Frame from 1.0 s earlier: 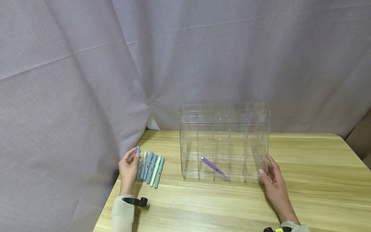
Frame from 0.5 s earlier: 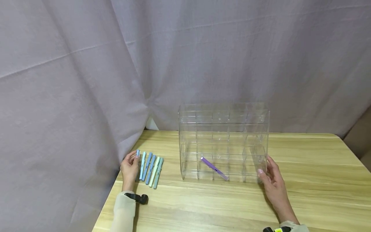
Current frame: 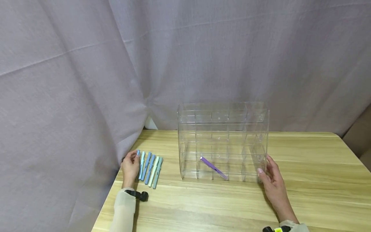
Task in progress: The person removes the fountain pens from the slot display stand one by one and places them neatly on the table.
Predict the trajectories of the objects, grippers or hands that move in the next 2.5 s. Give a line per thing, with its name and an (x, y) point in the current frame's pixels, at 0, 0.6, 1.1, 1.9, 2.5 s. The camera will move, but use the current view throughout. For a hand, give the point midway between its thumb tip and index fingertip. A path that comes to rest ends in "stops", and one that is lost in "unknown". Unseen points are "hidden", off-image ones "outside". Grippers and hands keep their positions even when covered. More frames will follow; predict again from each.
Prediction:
left hand: (144, 153) (145, 152) (148, 151) (195, 159) (208, 158)

